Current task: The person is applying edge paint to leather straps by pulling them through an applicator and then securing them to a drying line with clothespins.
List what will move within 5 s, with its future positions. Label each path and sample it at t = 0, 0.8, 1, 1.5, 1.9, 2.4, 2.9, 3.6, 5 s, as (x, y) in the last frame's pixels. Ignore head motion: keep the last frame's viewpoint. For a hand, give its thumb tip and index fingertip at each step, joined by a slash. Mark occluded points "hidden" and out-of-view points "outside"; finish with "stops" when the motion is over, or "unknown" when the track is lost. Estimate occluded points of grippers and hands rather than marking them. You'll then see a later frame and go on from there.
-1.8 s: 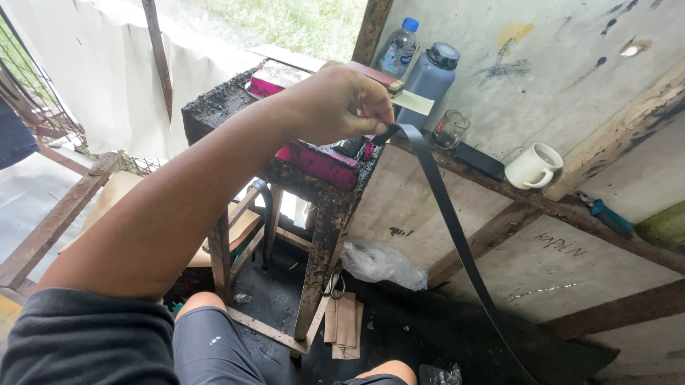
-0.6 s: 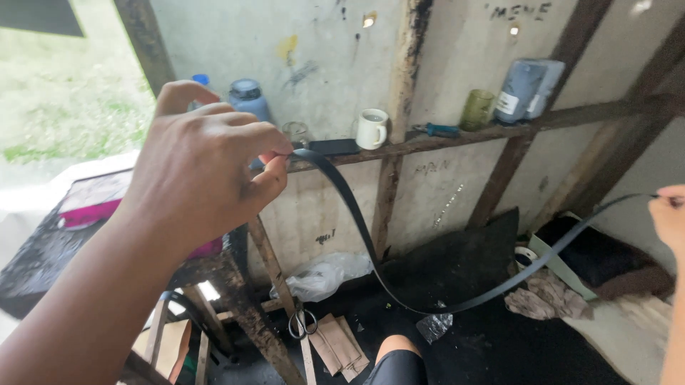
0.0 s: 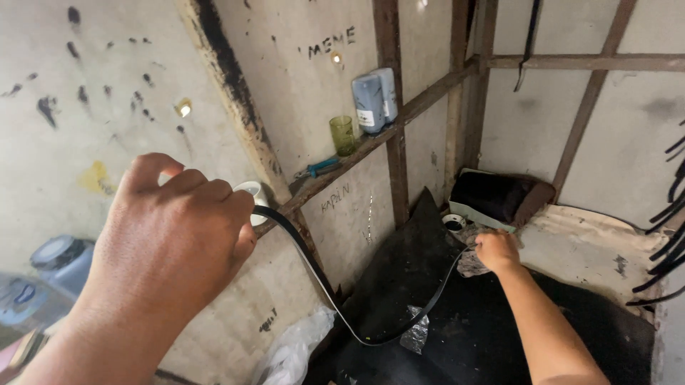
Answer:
black leather strap: (369, 343) (429, 178) (493, 188) (498, 168) (537, 163) (574, 136) (620, 99) outside outside
left hand: (241, 222)/(220, 229) outside (408, 11)/(411, 2) (503, 47)/(495, 55) (531, 51)/(518, 63) outside outside unknown
right hand: (479, 243)/(475, 243) (514, 256)/(509, 251) (550, 171)/(546, 168) (537, 19)/(537, 17) (565, 13)/(569, 32) (601, 12)/(608, 6) outside outside unknown

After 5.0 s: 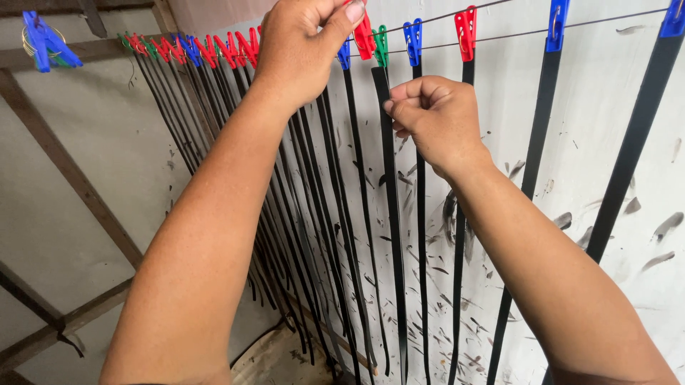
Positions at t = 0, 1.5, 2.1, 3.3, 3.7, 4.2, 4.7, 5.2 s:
red clothespin: (364, 35) (359, 35) (348, 46) hidden hidden hidden hidden hidden
left hand: (356, 6)/(323, 39) (352, 10)/(321, 43) (267, 47)/(276, 55) unknown
right hand: (387, 103)/(390, 101) (377, 100)/(376, 73) (372, 99)/(365, 73) (297, 329)/(292, 316) outside outside unknown

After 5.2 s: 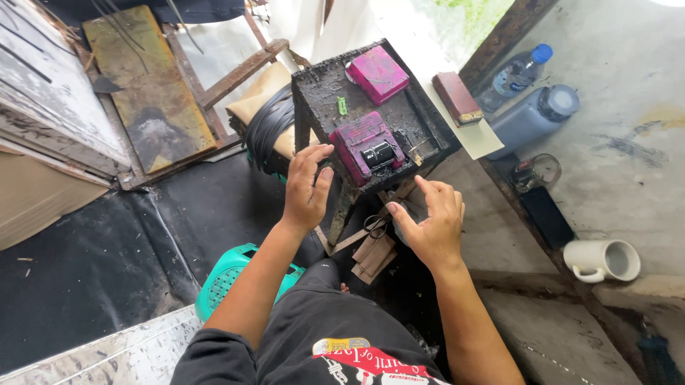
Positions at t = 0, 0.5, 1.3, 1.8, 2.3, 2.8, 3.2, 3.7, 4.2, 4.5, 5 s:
pink edge paint applicator with roller: (367, 148) (367, 148) (368, 133) (366, 130) (370, 146) stops
small light green clothespin piece: (342, 105) (342, 105) (342, 105) (342, 105) (342, 105) (342, 105) (344, 108) (348, 120) stops
left hand: (326, 168)/(331, 148) (334, 141)/(340, 121) (332, 114)/(355, 108) (334, 132)/(354, 106) (345, 102)/(344, 96) (331, 91)/(348, 81) (339, 96)/(343, 92) (344, 106)/(346, 104) (346, 115)/(351, 112) (346, 113)/(351, 113) (342, 114)/(345, 112)
right hand: (391, 205)/(417, 178) (360, 174)/(396, 140) (355, 163)/(391, 130) (356, 166)/(391, 137) (355, 165)/(393, 134) (355, 174)/(400, 132) stops

